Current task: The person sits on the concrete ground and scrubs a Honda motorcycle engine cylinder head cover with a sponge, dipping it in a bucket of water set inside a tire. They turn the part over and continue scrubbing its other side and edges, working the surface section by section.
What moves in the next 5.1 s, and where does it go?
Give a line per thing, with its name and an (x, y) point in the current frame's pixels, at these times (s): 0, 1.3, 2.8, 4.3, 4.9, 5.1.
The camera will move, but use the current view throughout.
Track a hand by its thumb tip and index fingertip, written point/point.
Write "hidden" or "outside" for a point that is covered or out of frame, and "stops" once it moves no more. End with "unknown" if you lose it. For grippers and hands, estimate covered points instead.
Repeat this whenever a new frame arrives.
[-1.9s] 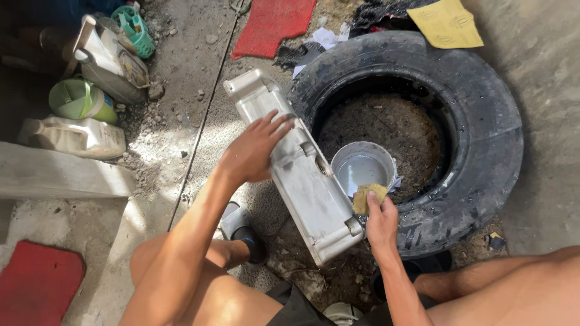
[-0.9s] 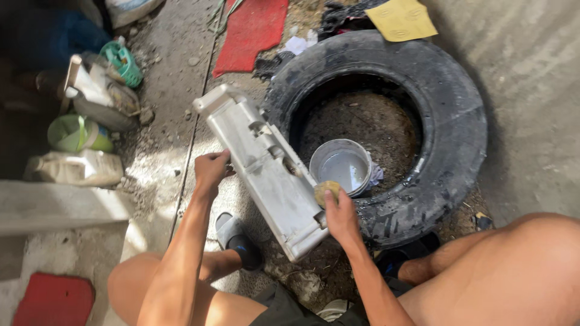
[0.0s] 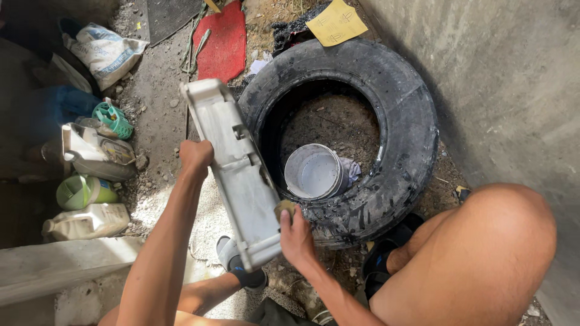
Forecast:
silver cylinder head cover: (236, 172) (262, 204) (242, 179) (235, 185) stops
small yellow scrubbing pad: (285, 210) (221, 263) hidden (314, 138) (301, 118) (295, 112)
left hand: (206, 143)/(207, 150) (265, 181)/(274, 176) (244, 147)/(247, 146) (246, 150)/(247, 150) (253, 137)/(250, 145) (254, 136)/(250, 144)
right hand: (285, 212)/(282, 211) (214, 260)/(218, 255) (314, 193)/(320, 187) (310, 138)/(311, 131) (289, 118)/(302, 120) (288, 118)/(301, 117)

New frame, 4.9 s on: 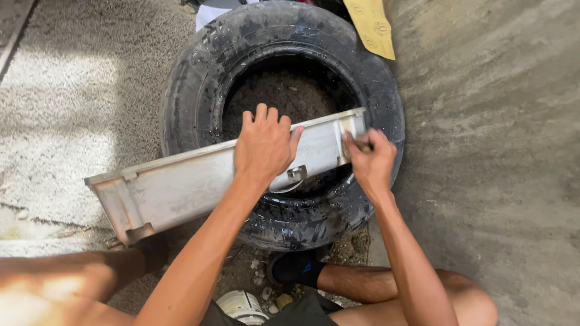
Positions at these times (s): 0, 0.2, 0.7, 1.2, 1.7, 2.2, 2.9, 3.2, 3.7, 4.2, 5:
silver cylinder head cover: (230, 172) (231, 172) (233, 169) (233, 170) (235, 170) (234, 170) (233, 171) (233, 171) (234, 169) (238, 169) (249, 165)
small yellow scrubbing pad: (361, 143) (358, 133) (361, 149) (368, 148) (376, 132) (363, 140) (374, 111) (367, 115) (364, 108) hidden hidden
left hand: (300, 129)/(280, 130) (302, 130)/(282, 130) (301, 128)/(280, 129) (303, 129)/(281, 130) (303, 129)/(283, 130) (303, 127)/(282, 129) (302, 126)/(281, 128) (301, 129)/(281, 130) (302, 128)/(280, 129) (300, 127)/(281, 129) (200, 137)/(179, 124)
right hand: (345, 133)/(360, 144) (344, 131)/(361, 142) (345, 136)/(359, 146) (359, 125)/(366, 140) (367, 123)/(367, 127) (350, 128)/(362, 128) (360, 100)/(364, 111) (354, 100)/(360, 110) (356, 97)/(360, 102) (315, 111)/(320, 111) (286, 122)/(281, 118)

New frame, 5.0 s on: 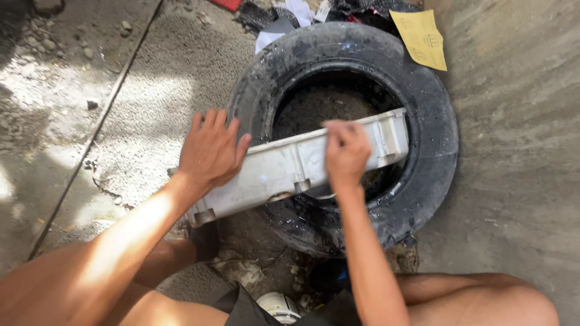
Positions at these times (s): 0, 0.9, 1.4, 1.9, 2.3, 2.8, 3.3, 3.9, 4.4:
silver cylinder head cover: (293, 165) (290, 164) (292, 162) (290, 165) (288, 165) (290, 164) (287, 166) (281, 166) (277, 172)
small yellow scrubbing pad: hidden hidden (328, 122) (309, 129) (296, 135) (321, 125) (338, 123) (340, 182) (375, 178)
left hand: (252, 137)/(236, 126) (246, 138)/(235, 126) (246, 135)/(233, 128) (247, 137)/(235, 129) (246, 137)/(234, 128) (247, 135)/(233, 128) (246, 136)/(232, 129) (314, 192)/(320, 186) (305, 169)/(312, 162)
right hand: (328, 126)/(324, 123) (304, 131)/(300, 126) (316, 124)/(315, 123) (303, 130)/(301, 127) (313, 131)/(310, 131) (311, 120)/(311, 118) (339, 124)/(338, 122) (334, 185)/(331, 177) (372, 177)/(372, 169)

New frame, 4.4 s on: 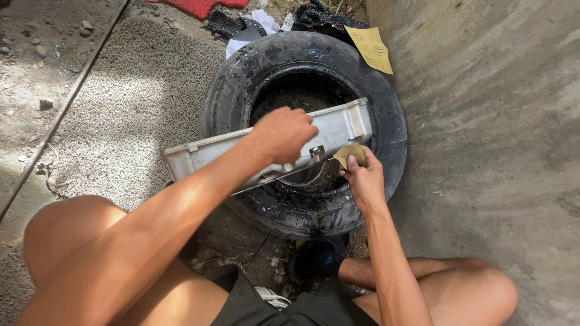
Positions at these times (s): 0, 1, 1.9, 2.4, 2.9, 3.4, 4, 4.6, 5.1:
silver cylinder head cover: (270, 149) (283, 144) (288, 140) (285, 142) (286, 143) (286, 148) (284, 144) stops
small yellow scrubbing pad: (350, 156) (326, 146) (345, 128) (308, 150) (292, 157) (292, 153) (294, 155) (288, 139) (309, 151)
left hand: (293, 147)/(299, 140) (290, 129)/(297, 113) (289, 126)/(300, 115) (278, 123)/(272, 125) (279, 119)/(271, 131) (279, 123)/(267, 140) (279, 120)/(267, 135) (280, 121)/(267, 137) (281, 117)/(271, 129)
right hand: (348, 155)/(347, 149) (320, 145)/(317, 140) (329, 129)/(328, 128) (303, 143)/(308, 139) (295, 155)/(287, 143) (295, 155)/(287, 143) (285, 147)/(292, 144) (283, 145)/(289, 144) (311, 143)/(312, 135)

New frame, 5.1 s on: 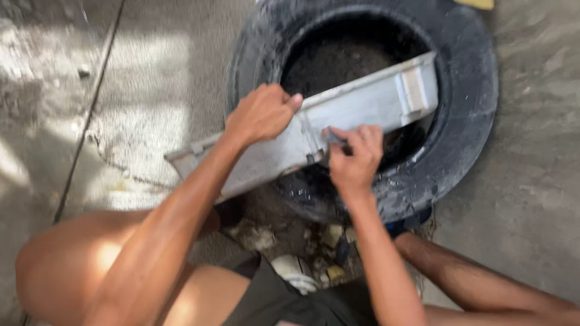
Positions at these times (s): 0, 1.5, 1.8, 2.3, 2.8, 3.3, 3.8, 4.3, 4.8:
silver cylinder head cover: (306, 129) (306, 125) (302, 125) (298, 125) (291, 135) (289, 133) (291, 136) (290, 132) (292, 130)
small yellow scrubbing pad: (337, 141) (371, 90) (339, 108) (464, 97) (422, 79) (420, 68) (419, 68) (418, 67) (429, 92)
left hand: (302, 97)/(291, 109) (295, 96)/(278, 122) (298, 96)/(284, 112) (328, 110)/(318, 81) (394, 123)/(385, 55) stops
right hand: (341, 130)/(342, 121) (354, 87)/(359, 86) (337, 109)/(338, 101) (458, 83)/(464, 86) (408, 71)/(421, 74) (410, 71)/(427, 67) (405, 64)/(429, 70) (409, 71)/(426, 72) (411, 78)/(430, 89)

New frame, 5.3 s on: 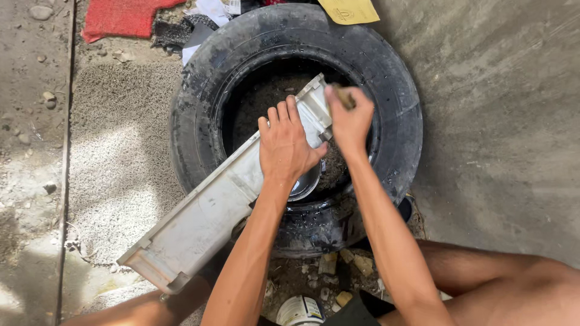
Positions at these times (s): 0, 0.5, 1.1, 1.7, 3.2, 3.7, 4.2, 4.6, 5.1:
small yellow scrubbing pad: (342, 96) (337, 91) (326, 98) (339, 96) hidden hidden hidden hidden (335, 98)
left hand: (326, 148)/(289, 95) (326, 145)/(288, 96) (326, 149)/(291, 96) (327, 144)/(290, 94) (318, 130)/(285, 86) (323, 128)/(284, 85) (325, 134)/(286, 85) (311, 129)/(285, 86) (324, 135)/(283, 87)
right hand: (329, 85)/(335, 91) (324, 95)/(327, 91) (323, 93)/(323, 89) (334, 95)/(356, 71) (331, 101)/(335, 83) (332, 117)/(328, 114) (327, 105)/(331, 85) (321, 101)/(322, 92) (333, 99)/(333, 89)

